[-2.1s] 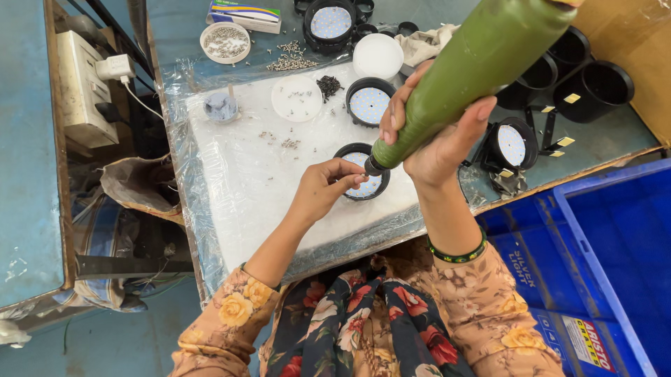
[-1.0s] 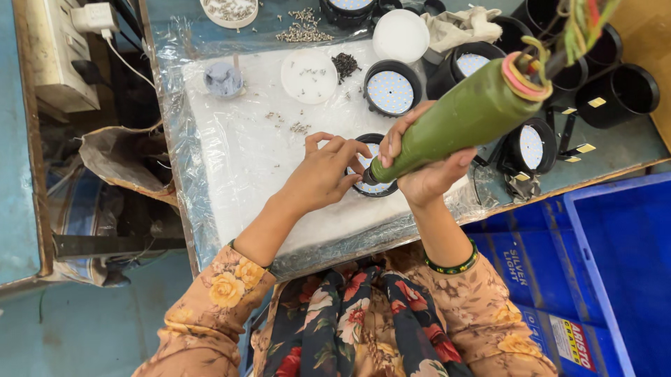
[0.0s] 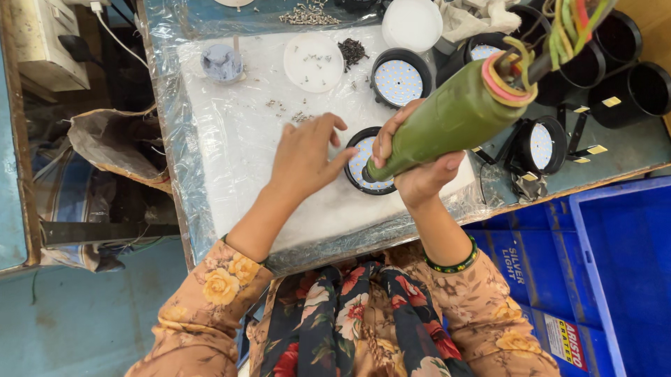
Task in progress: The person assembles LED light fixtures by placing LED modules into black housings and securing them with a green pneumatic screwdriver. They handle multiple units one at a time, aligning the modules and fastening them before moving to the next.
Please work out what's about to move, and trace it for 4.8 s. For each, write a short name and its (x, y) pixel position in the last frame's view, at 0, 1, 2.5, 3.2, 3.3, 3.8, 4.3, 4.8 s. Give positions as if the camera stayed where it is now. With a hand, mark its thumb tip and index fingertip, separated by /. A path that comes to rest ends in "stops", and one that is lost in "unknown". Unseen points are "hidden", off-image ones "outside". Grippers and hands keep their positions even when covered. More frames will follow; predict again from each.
green pneumatic screwdriver: (449, 120) (437, 146) (508, 78) (495, 87) (493, 85) (539, 143) (529, 136) (534, 142)
left hand: (353, 153)/(340, 132) (345, 156)/(353, 142) (368, 136)/(375, 129) stops
right hand: (465, 163)/(405, 121) (444, 191)/(392, 133) (539, 118)/(458, 84) (516, 126)/(449, 85) (514, 125)/(448, 81) (563, 190)/(480, 134) (553, 181)/(473, 129) (555, 189)/(475, 131)

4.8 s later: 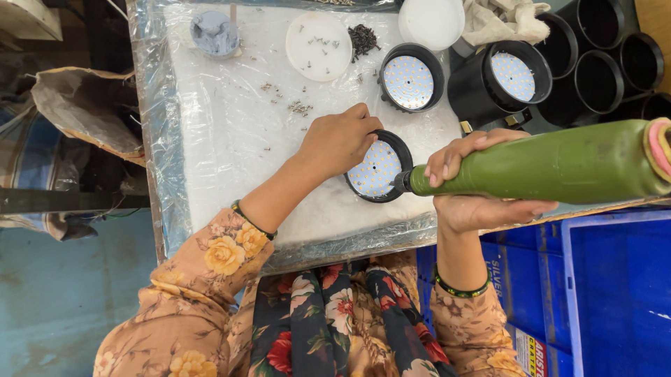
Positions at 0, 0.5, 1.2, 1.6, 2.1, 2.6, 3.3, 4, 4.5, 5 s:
green pneumatic screwdriver: (540, 168) (532, 144) (527, 160) (512, 94) (491, 90) (482, 87) (472, 86) outside outside outside
black housing with LED module: (377, 167) (376, 166) (383, 170) (374, 171) (372, 170) (370, 169) (374, 171) (395, 173) (394, 175) (402, 125)
left hand: (374, 138)/(377, 131) (375, 138)/(375, 131) (374, 131)/(363, 125) (367, 137)/(364, 139) (366, 135)/(363, 136) (368, 135)/(360, 133) (366, 134)/(360, 137) (384, 137)/(371, 138) (380, 138)/(370, 138) (362, 100)/(358, 102)
right hand: (555, 216)/(482, 148) (563, 187)/(464, 143) (547, 207)/(474, 148) (539, 150)/(457, 93) (513, 140)/(439, 93) (504, 133)/(424, 87) (489, 134)/(418, 90) outside outside (445, 139)/(444, 128)

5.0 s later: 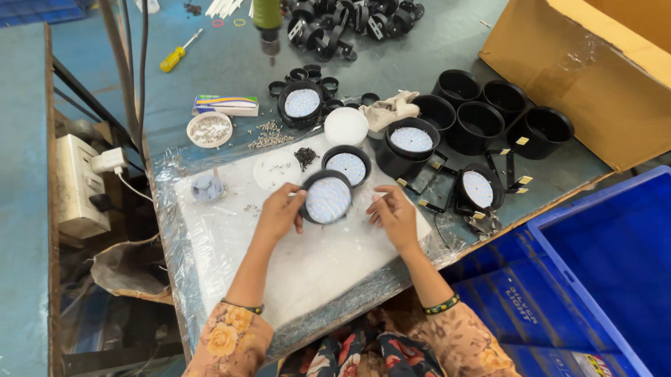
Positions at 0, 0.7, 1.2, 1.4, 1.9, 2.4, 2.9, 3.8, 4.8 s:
black housing with LED module: (327, 198) (290, 97) (294, 99) (287, 97) stops
black housing with LED module: (346, 167) (346, 167) (346, 167) (346, 167) (346, 171) (333, 241) (326, 244) (327, 250) (335, 241)
left hand: (304, 193)/(305, 195) (277, 106)/(282, 110) (281, 119)/(269, 115) (267, 136)/(266, 138) (258, 187)/(262, 181) (290, 192)/(290, 183) (311, 228)/(310, 220) (311, 227)/(310, 221) (321, 217)/(320, 213)
right hand: (376, 197)/(375, 191) (372, 203)/(368, 202) (373, 202)/(371, 203) (369, 202)/(368, 198) (352, 194)/(357, 186) (353, 263)/(351, 250) (336, 271)/(338, 245) (336, 278)/(342, 244) (365, 240)/(362, 225)

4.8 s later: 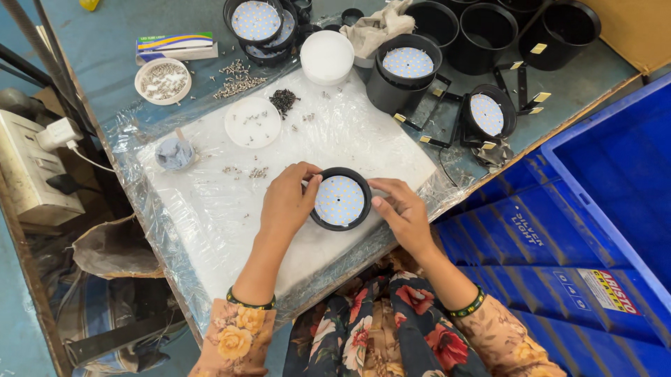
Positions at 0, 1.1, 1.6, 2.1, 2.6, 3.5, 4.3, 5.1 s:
green pneumatic screwdriver: outside outside outside outside outside (303, 14) (444, 74) (374, 66)
left hand: (321, 177)/(319, 171) (347, 217)/(334, 185) (348, 218)/(333, 185) (271, 175)/(258, 160) (259, 185)/(259, 170) (272, 180)/(270, 177) (276, 170)/(275, 167) (305, 185)/(313, 184)
right hand: (373, 198)/(369, 180) (355, 224)/(366, 177) (355, 226)/(367, 178) (362, 223)/(370, 182) (327, 96)/(327, 64) outside (464, 128)/(390, 100) (391, 121)/(328, 88)

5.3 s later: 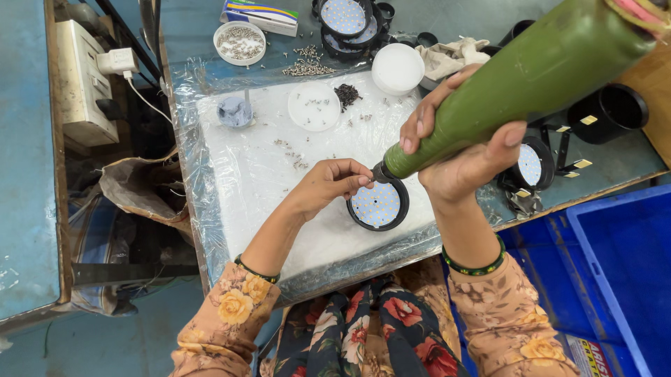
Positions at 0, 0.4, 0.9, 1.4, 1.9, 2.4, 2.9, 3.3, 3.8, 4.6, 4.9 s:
green pneumatic screwdriver: (514, 84) (522, 90) (505, 123) (486, 131) (474, 126) (465, 121) (464, 128) (504, 107) (485, 127) (499, 105) (497, 105)
left hand: (366, 179)/(370, 180) (372, 181)/(375, 181) (391, 189)/(386, 172) (381, 191)/(387, 174) (383, 199)/(385, 186) (385, 203)/(379, 195) (381, 205)/(377, 198) (379, 198)/(377, 195) (332, 158)/(331, 156) (373, 189)/(370, 169) (372, 190)/(370, 168)
right hand: (533, 133)/(450, 93) (533, 145)/(456, 96) (499, 160)/(456, 115) (482, 163)/(448, 123) (469, 162)/(438, 123) (465, 155)/(430, 123) (467, 164)/(429, 129) (518, 149)/(456, 112) (505, 166)/(438, 130) (527, 145)/(451, 103) (528, 144)/(450, 104)

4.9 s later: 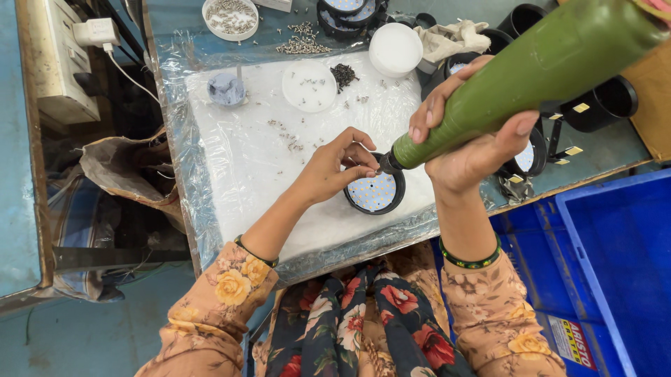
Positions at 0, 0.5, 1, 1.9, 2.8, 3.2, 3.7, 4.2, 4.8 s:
green pneumatic screwdriver: (519, 79) (518, 79) (460, 118) (425, 137) (412, 140) (419, 123) (484, 107) (508, 101) (524, 102)
left hand: (372, 172)/(370, 149) (373, 173)/(370, 149) (356, 186)/(366, 152) (353, 177)/(348, 154) (350, 174)/(345, 167) (354, 175)/(346, 168) (296, 140)/(292, 135) (350, 145)/(350, 138) (382, 179)/(387, 151)
right hand: (544, 122)/(461, 81) (542, 128)/(461, 85) (467, 160)/(419, 116) (420, 172)/(388, 130) (409, 175)/(377, 136) (423, 166)/(382, 124) (500, 150)/(438, 113) (520, 145)/(454, 108) (532, 147)/(471, 100)

